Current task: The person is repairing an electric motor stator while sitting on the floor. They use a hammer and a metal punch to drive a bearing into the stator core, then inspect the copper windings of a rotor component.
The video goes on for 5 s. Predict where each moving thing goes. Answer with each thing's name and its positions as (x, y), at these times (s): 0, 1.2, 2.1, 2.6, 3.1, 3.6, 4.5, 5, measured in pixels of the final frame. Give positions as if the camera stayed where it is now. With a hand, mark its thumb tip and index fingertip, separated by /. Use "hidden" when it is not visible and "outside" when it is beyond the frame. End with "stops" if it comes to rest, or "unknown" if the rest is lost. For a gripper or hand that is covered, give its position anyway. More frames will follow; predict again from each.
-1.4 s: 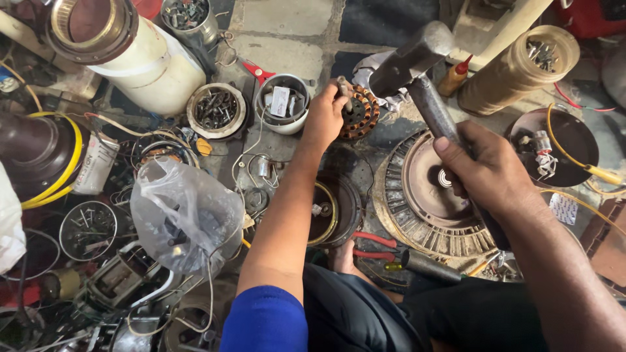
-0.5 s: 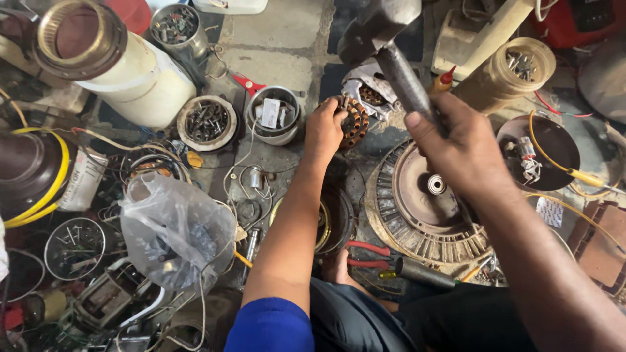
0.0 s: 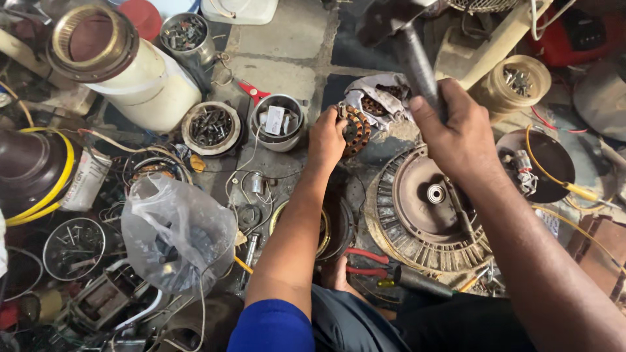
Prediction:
steel hammer: (416, 64) outside outside stops
copper-wound stator: (351, 129) (351, 129) (351, 129) (345, 132) (350, 139) (297, 291) (311, 258) outside
dark metal punch: (341, 110) (266, 184) outside stops
steel motor shaft: (460, 210) (460, 210) (460, 210) (460, 210) (460, 210) (476, 208) (512, 250) (565, 303)
left hand: (352, 111)/(344, 101) (279, 177)/(290, 183) (350, 247)/(330, 209) (368, 164)/(325, 100) (378, 176)/(333, 135) (219, 306)/(306, 236) (254, 252)/(290, 217) outside/(251, 337)
right hand: (418, 108)/(431, 111) outside outside outside (533, 324)/(549, 282) (513, 272)/(508, 264) outside/(535, 345) outside

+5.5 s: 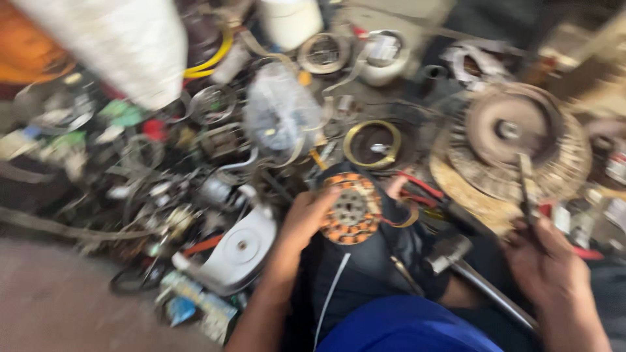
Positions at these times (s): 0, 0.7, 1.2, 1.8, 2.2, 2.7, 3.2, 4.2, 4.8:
steel motor shaft: (528, 194) (495, 189) (464, 255) (488, 279) (492, 249) (497, 213) (485, 215) (488, 219) (481, 235)
left hand: (334, 190)/(340, 202) (378, 187)/(372, 183) (448, 265)/(453, 247) (465, 271)/(481, 263) (489, 249)/(489, 238) (472, 217)/(468, 209) (466, 212)/(467, 203) (449, 222)/(449, 212) (451, 227)/(457, 225)
right hand: (544, 222)/(536, 223) (540, 194)/(528, 205) (493, 250)/(479, 252) (499, 289)/(495, 278) (510, 265)/(506, 254) (532, 220)/(531, 206) (534, 204)/(524, 190) (513, 230)/(527, 190) (513, 243)/(505, 232)

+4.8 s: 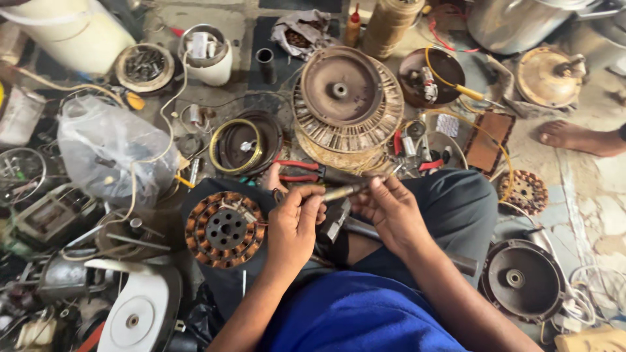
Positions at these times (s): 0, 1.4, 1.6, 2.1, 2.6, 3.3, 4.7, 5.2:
steel motor shaft: (347, 191) (348, 75) (361, 70) (358, 85) (358, 85) (358, 85) hidden hidden
wide steel pipe: (340, 176) (340, 176) (340, 176) (340, 176) (340, 176) (340, 176) (381, 181) (414, 47)
left hand: (318, 196)/(324, 191) (346, 89)/(341, 75) (358, 81)/(354, 67) (313, 45)/(316, 41) (328, 74)/(326, 69) (326, 88)/(322, 76) (370, 64)/(368, 57) (374, 70)/(368, 63)
right hand: (377, 183)/(369, 177) (378, 125)/(383, 116) (384, 135)/(388, 126) (382, 125)/(380, 116) (381, 131)/(384, 111) (373, 128)/(384, 122) (391, 191)/(398, 163) (402, 62)/(438, 31)

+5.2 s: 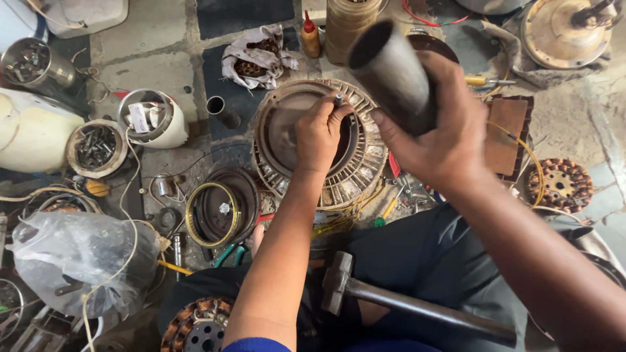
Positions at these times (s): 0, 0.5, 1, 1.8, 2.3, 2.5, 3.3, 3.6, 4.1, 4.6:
wide steel pipe: (393, 78) (399, 70) (390, 84) (408, 69) (391, 78) (381, 78) (370, 91) (369, 91) (362, 94) (394, 91)
short steel punch: (338, 101) (337, 100) (337, 100) (333, 99) (335, 100) (331, 98) (333, 99) (332, 101) (328, 98) (323, 95)
right hand: (379, 113)/(421, 65) (385, 110)/(428, 63) (363, 119)/(386, 67) (376, 106)/(428, 60) (371, 114)/(390, 71) (382, 109)/(399, 62) (376, 117)/(388, 69) (365, 122)/(383, 81) (371, 117)/(381, 73) (372, 112)/(399, 89)

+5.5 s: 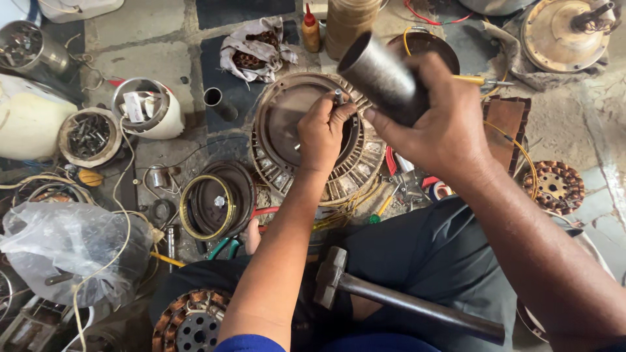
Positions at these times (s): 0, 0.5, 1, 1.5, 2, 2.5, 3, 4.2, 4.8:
wide steel pipe: (383, 80) (398, 60) (402, 69) (400, 75) (394, 85) (383, 96) (398, 101) (384, 76) (383, 102)
short steel punch: (337, 98) (331, 96) (331, 96) (337, 106) (325, 108) (336, 112) (339, 111) (334, 114) (338, 117)
left hand: (353, 103)/(343, 95) (347, 101)/(337, 97) (346, 103)/(340, 98) (352, 109)/(343, 100) (340, 110)/(335, 106) (351, 112)/(345, 108) (349, 112)/(344, 107) (348, 115)/(341, 110) (351, 119)/(343, 113)
right hand: (372, 116)/(405, 69) (391, 94)/(423, 50) (395, 95)/(425, 55) (387, 110)/(414, 77) (382, 121)/(410, 78) (380, 130)/(402, 84) (369, 113)/(410, 76) (378, 109)/(407, 65) (372, 136)/(395, 87)

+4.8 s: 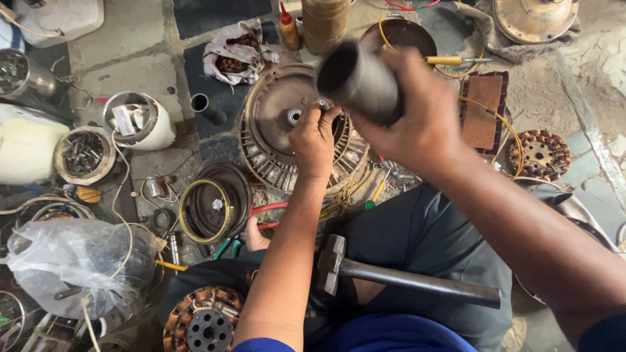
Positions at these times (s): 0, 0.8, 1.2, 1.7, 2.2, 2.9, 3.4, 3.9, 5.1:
wide steel pipe: (360, 83) (355, 102) (372, 58) (358, 65) (349, 92) (367, 60) (360, 74) (367, 87) (369, 48)
right hand: (355, 117)/(370, 68) (372, 132)/(381, 84) (382, 95)/(399, 48) (370, 96)/(383, 45) (366, 113)/(372, 77) (373, 96)/(394, 52) (368, 107)/(381, 62) (376, 117)/(390, 80) (372, 91)/(393, 39)

